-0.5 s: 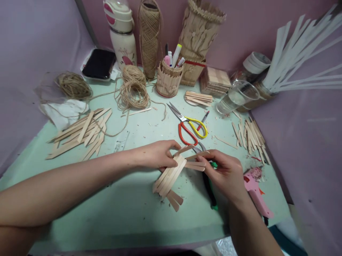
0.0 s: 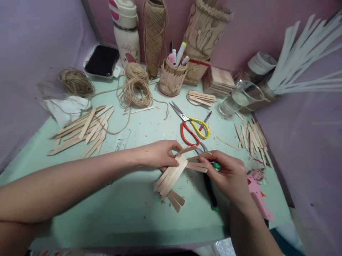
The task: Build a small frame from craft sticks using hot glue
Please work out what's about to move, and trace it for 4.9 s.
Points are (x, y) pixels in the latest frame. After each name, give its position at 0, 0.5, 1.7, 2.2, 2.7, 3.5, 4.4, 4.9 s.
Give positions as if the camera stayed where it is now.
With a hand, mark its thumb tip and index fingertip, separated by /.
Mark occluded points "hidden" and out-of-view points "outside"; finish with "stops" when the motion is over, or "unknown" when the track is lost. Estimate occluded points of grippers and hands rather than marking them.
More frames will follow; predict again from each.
left hand: (180, 166)/(182, 156) (180, 166)/(184, 158) (180, 166)/(183, 158) (179, 166)/(182, 158) (177, 167)/(182, 158) (179, 167)/(182, 158) (184, 166)/(175, 160) (186, 166)/(174, 160)
right hand: (201, 158)/(200, 162) (201, 158)/(201, 162) (201, 161)/(199, 164) (200, 164)/(189, 155) (195, 165)/(185, 162) (195, 165)/(185, 162) (205, 160)/(197, 159) (197, 157)/(190, 157)

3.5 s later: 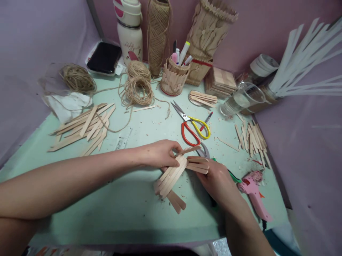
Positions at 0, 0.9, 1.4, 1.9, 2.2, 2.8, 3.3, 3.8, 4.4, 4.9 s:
craft stick frame: (173, 176) (179, 175) (177, 174) (175, 174) (173, 174) (173, 172) (173, 172) (174, 173) (175, 173) (178, 172)
wooden craft stick: (198, 160) (200, 156) (194, 159) (190, 158) (186, 159) (186, 161) (185, 161) (185, 160) (183, 158) (191, 157)
left hand: (180, 166)/(183, 158) (185, 165)/(176, 160) (187, 166)/(175, 160) (187, 165)/(176, 160) (188, 164)/(180, 159) (187, 163)/(180, 155) (186, 163)/(180, 154) (185, 162)/(178, 153) (181, 160)/(179, 152) (189, 160)/(183, 155)
right hand: (196, 164)/(186, 162) (207, 160)/(198, 158) (198, 157)/(191, 157) (198, 158)/(190, 157) (196, 159)/(188, 160) (195, 159)/(189, 163) (195, 158)/(189, 164) (199, 159)/(195, 164) (196, 161)/(193, 166) (198, 157)/(191, 156)

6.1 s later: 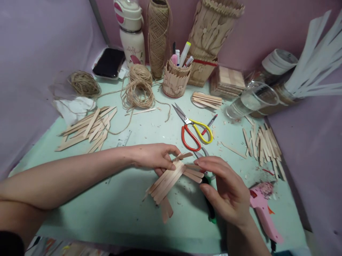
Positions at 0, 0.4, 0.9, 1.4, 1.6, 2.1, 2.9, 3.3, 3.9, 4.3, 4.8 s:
wooden craft stick: (192, 167) (192, 167) (194, 168) (195, 167) (195, 168) (195, 168) (199, 170) (197, 171) (198, 172) stops
right hand: (201, 183)/(200, 165) (196, 183)/(199, 164) (203, 174)/(196, 164) (204, 171)/(197, 164) (204, 171)/(197, 165) (204, 172)/(198, 166) (205, 171)/(200, 165) (206, 174)/(200, 167) (205, 175)/(199, 170) (206, 177)/(198, 172) (207, 181)/(196, 172)

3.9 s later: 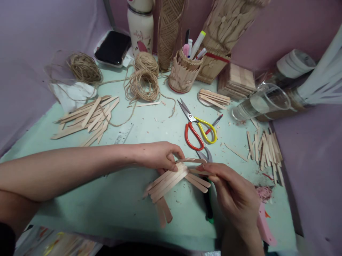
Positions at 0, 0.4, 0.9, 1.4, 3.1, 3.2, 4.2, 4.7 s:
wooden craft stick: (201, 172) (202, 173) (202, 174) (201, 173) (201, 172) (200, 172) (196, 172) (194, 168)
left hand: (179, 172)/(183, 164) (179, 172)/(182, 164) (179, 172)/(183, 164) (176, 169)/(191, 157) (177, 163)/(183, 168) (178, 162)/(183, 168) (174, 153)/(189, 146) (138, 194)/(140, 153)
right hand: (208, 176)/(204, 171) (210, 178)/(202, 172) (211, 183)/(200, 172) (192, 200)/(195, 166) (186, 180)/(186, 170) (187, 180)/(186, 170) (186, 181)/(186, 165) (191, 181)/(191, 171)

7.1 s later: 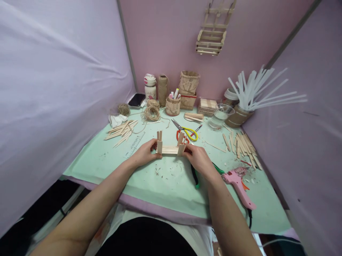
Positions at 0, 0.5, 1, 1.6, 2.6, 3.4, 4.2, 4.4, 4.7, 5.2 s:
left hand: (162, 156)/(161, 146) (162, 156)/(161, 146) (162, 156)/(161, 146) (162, 157)/(161, 145) (162, 154)/(161, 147) (162, 156)/(161, 139) (160, 158)/(158, 137) stops
right hand: (185, 153)/(181, 152) (185, 152)/(180, 152) (185, 152)/(180, 152) (186, 154)/(183, 151) (186, 150)/(178, 149) (190, 150)/(184, 149) (191, 139)/(193, 149) (199, 138)/(200, 150) (235, 143)/(236, 150) (224, 143)/(228, 140)

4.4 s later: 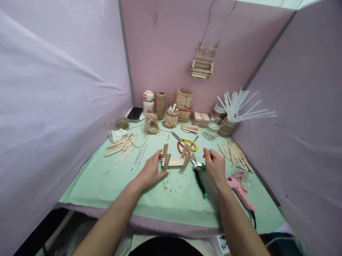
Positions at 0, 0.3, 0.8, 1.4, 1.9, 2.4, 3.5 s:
wooden craft stick: hidden hidden hidden hidden (177, 175) (166, 175) (155, 159)
pink hot glue gun: (239, 190) (239, 190) (239, 190) (239, 190) (239, 190) (239, 190) (249, 185)
left hand: (167, 172)/(162, 150) (166, 169)/(161, 150) (165, 168)/(160, 149) (165, 167)/(160, 150) (170, 181)/(174, 172) (167, 174)/(167, 173) (154, 158)/(154, 155)
right hand: (204, 149)/(204, 160) (234, 151)/(235, 158) (220, 151)/(223, 149) (219, 148)/(223, 145) (180, 184)/(182, 191) (205, 184)/(204, 182) (238, 195)/(223, 189)

